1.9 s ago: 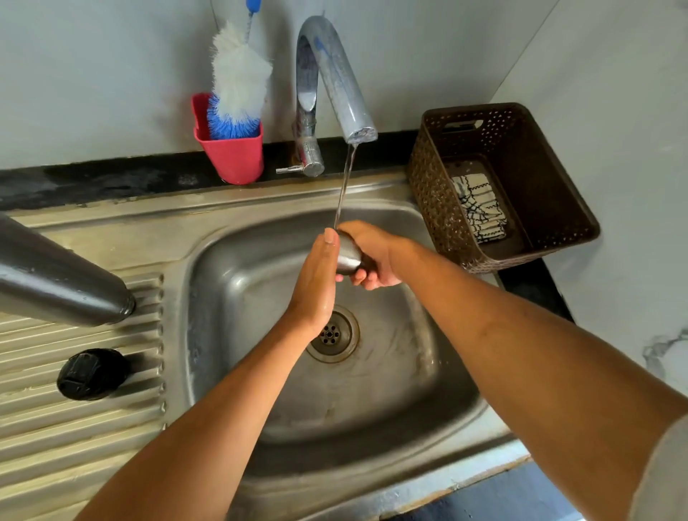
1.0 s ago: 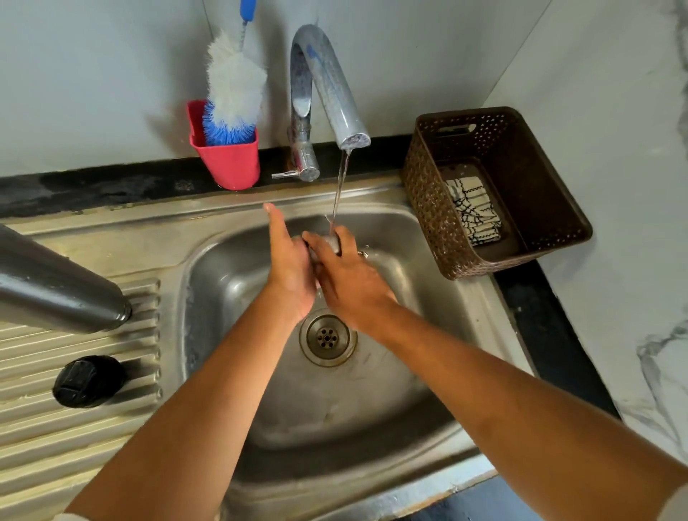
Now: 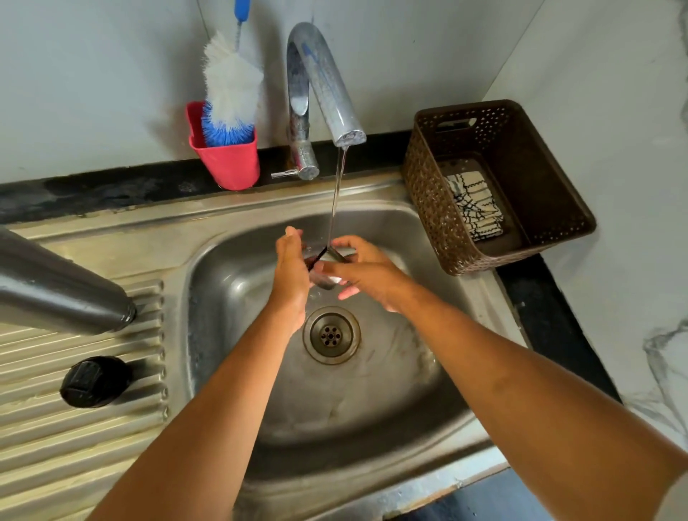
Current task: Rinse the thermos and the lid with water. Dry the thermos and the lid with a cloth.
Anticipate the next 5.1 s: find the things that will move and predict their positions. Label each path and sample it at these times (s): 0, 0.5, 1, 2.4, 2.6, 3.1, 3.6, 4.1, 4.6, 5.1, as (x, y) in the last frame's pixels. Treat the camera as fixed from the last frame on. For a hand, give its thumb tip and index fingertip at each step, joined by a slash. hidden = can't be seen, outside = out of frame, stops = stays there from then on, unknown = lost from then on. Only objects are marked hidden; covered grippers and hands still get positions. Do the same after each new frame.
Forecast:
steel thermos cup lid: (328, 266) (322, 264) (330, 260) (269, 338) (233, 394) (124, 428) (96, 440) stops
checkered cloth: (475, 205) (475, 205) (475, 205) (475, 205) (475, 205) (475, 205) (475, 205) (475, 205) (464, 185) (580, 172)
chrome faucet lever: (286, 173) (286, 173) (288, 167) (302, 158) stops
left hand: (290, 231)/(309, 234) (286, 207)/(310, 214) (315, 200)/(294, 168) (232, 392)/(258, 351) (185, 441)/(205, 393) (54, 465)/(68, 435) (320, 420)/(310, 348) (427, 289)/(412, 232) (453, 220)/(444, 188) (477, 210)/(457, 180)
right hand: (316, 266)/(328, 246) (318, 283)/(334, 246) (316, 275)/(338, 241) (248, 397)/(260, 336) (198, 445)/(217, 387) (121, 456)/(114, 403) (330, 412)/(324, 377) (479, 265)/(466, 240) (453, 221)/(445, 194) (627, 156)/(593, 135)

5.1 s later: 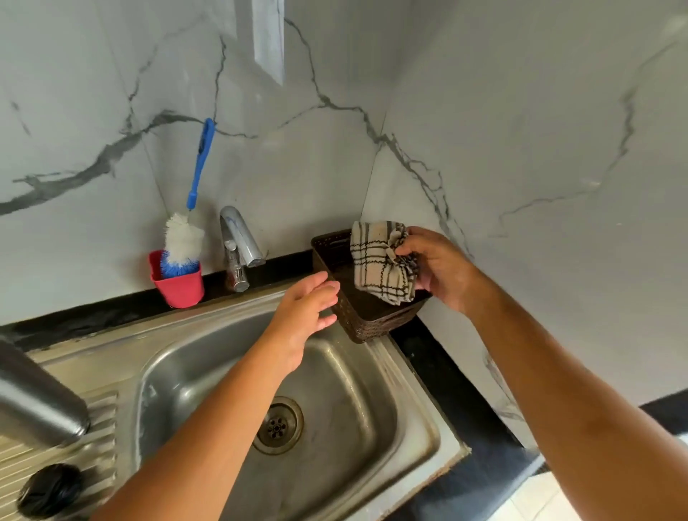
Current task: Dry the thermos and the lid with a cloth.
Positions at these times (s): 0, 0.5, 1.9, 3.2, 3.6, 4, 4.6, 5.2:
stainless steel thermos: (32, 400) (32, 400) (165, 394) (203, 382) (204, 379) (210, 384) (227, 412) (229, 407)
checkered cloth: (384, 261) (255, 393) (143, 410) (189, 395) (183, 394) (191, 388) (229, 338) (233, 332)
left hand: (338, 289)/(331, 275) (254, 397)/(264, 363) (121, 350)/(187, 344) (188, 354)/(235, 359) (186, 350)/(230, 359) (186, 350)/(235, 358) (207, 356)/(256, 372) (207, 346)/(251, 360)
right hand: (394, 252)/(383, 243) (242, 354)/(229, 389) (106, 453)/(131, 376) (164, 423)/(176, 369) (165, 423)/(175, 366) (174, 409)/(187, 356) (208, 357)/(222, 317) (214, 340)/(235, 303)

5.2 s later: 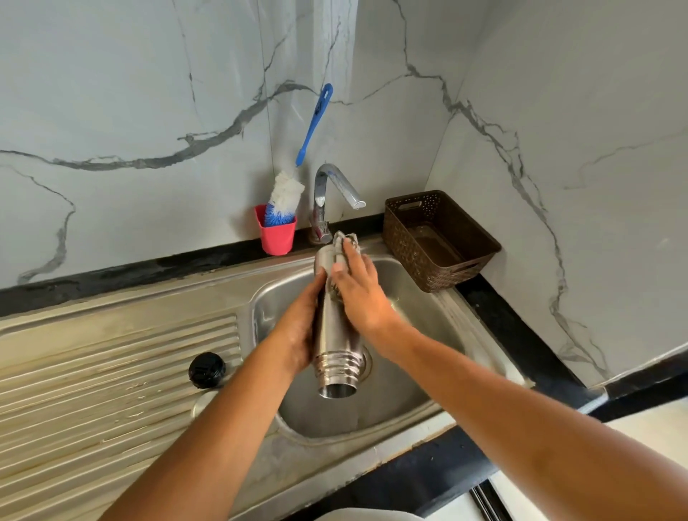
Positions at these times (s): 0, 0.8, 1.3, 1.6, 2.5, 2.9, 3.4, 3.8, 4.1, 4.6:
stainless steel thermos: (337, 320) (342, 321) (350, 321) (352, 325) (372, 305) (375, 307) (381, 301) (395, 310) (392, 296) (361, 289)
checkered cloth: (344, 258) (375, 279) (375, 281) (375, 286) (418, 267) (417, 258) (402, 257) (440, 282) (418, 261) (392, 306)
left hand: (327, 266)/(355, 284) (361, 345)/(340, 266) (367, 342)/(349, 251) (368, 340)/(351, 253) (396, 321)/(354, 244) (395, 324)/(361, 247) (396, 314)/(363, 238) (414, 323)/(398, 236) (436, 310)/(374, 241) (360, 243)/(356, 258)
right hand: (334, 260)/(343, 237) (366, 291)/(364, 291) (377, 278)/(379, 291) (378, 292)/(372, 292) (422, 251)/(403, 241) (419, 260)/(406, 242) (397, 273)/(389, 266) (402, 277)/(406, 291) (417, 240)/(393, 258) (392, 294)/(385, 269)

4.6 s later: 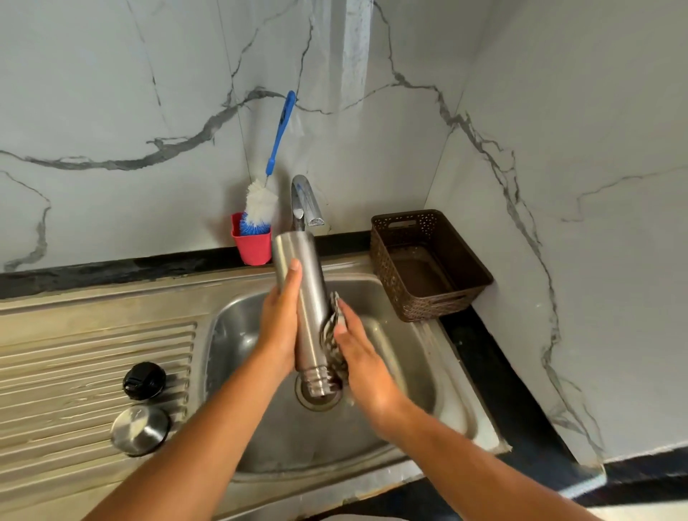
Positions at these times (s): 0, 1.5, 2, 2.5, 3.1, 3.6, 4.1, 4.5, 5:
stainless steel thermos: (307, 314) (280, 365) (257, 362) (240, 354) (245, 360) (262, 361) (268, 358) (267, 358) (265, 344)
checkered cloth: (334, 338) (308, 320) (279, 301) (273, 329) (276, 329) (275, 325) (329, 310) (292, 282) (282, 309)
left hand: (305, 264)/(312, 278) (298, 400)/(294, 333) (276, 362)/(270, 336) (267, 370)/(260, 329) (274, 374)/(262, 336) (281, 377)/(275, 337) (298, 381)/(273, 287) (292, 341)/(250, 276) (286, 361)/(257, 260)
right hand: (334, 325)/(334, 295) (322, 297)/(298, 312) (247, 327)/(257, 311) (260, 367)/(265, 321) (261, 363)/(264, 321) (277, 327)/(290, 324) (329, 291)/(302, 307) (280, 305)/(293, 262) (285, 310)/(292, 310)

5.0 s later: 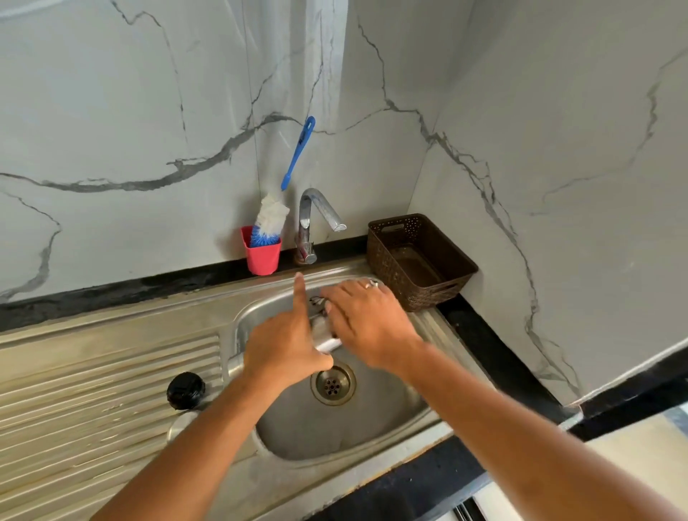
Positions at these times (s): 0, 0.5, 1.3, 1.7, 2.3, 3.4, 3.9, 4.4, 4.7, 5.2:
stainless steel thermos: (312, 337) (332, 340) (286, 294) (264, 288) (167, 308) stops
black thermos stopper: (186, 391) (186, 391) (186, 391) (186, 391) (186, 391) (264, 355) (350, 360) (367, 356) (347, 356) (351, 345)
checkered cloth: (326, 304) (371, 293) (328, 346) (287, 374) (282, 364) (310, 342) (366, 370) (378, 354) (369, 366) (365, 341)
left hand: (331, 350)/(299, 264) (374, 372)/(326, 262) (289, 249)/(279, 259) (293, 275)/(256, 251) (199, 301)/(148, 279) (255, 329)/(263, 355) (345, 331)/(339, 354) (352, 323)/(365, 342) (324, 322)/(336, 338) (357, 316)/(357, 345)
right hand: (333, 303)/(332, 305) (372, 276)/(345, 295) (321, 311)/(296, 322) (297, 339)/(265, 349) (297, 340)/(270, 344) (308, 324)/(295, 322) (349, 336)/(342, 352) (367, 324)/(363, 343) (368, 338)/(362, 340) (357, 319)/(349, 322)

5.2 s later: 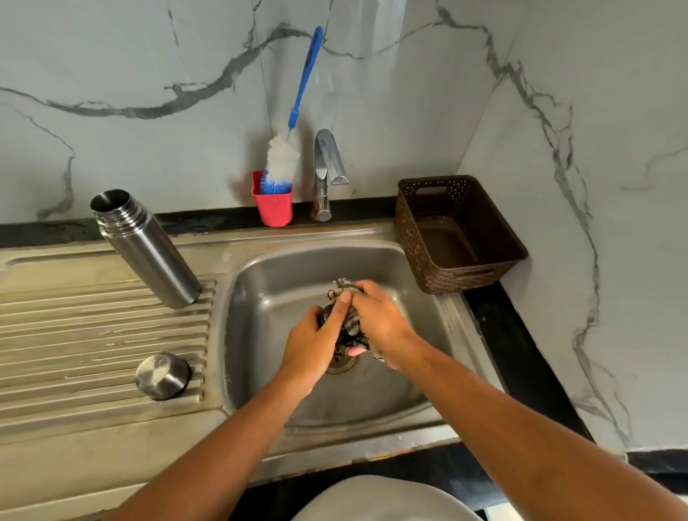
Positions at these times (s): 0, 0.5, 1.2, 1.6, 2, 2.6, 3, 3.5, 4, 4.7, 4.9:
black thermos stopper: (332, 321) (320, 313) (327, 318) (334, 312) (345, 327) (339, 325) (336, 323) (331, 322) (349, 325) (329, 325) (339, 340)
checkered cloth: (353, 320) (341, 313) (341, 306) (345, 313) (365, 341) (361, 345) (330, 315) (347, 306) (368, 341) (338, 305) (358, 353)
left hand: (342, 290)/(345, 321) (327, 279)/(346, 311) (319, 287)/(338, 320) (329, 280)/(341, 303) (337, 298)/(348, 322) (335, 308)/(348, 334) (318, 294)/(341, 322) (322, 281)/(344, 333) (337, 296)/(342, 320) (322, 279)/(343, 327) (331, 307)/(334, 329)
right hand: (348, 293)/(338, 295) (340, 285)/(333, 285) (334, 314)/(332, 292) (349, 291)/(349, 302) (360, 310)/(356, 323) (350, 308)/(350, 324) (327, 319)/(326, 307) (343, 308)/(338, 293) (364, 307)/(361, 318) (339, 307)/(334, 300) (350, 313)/(345, 332)

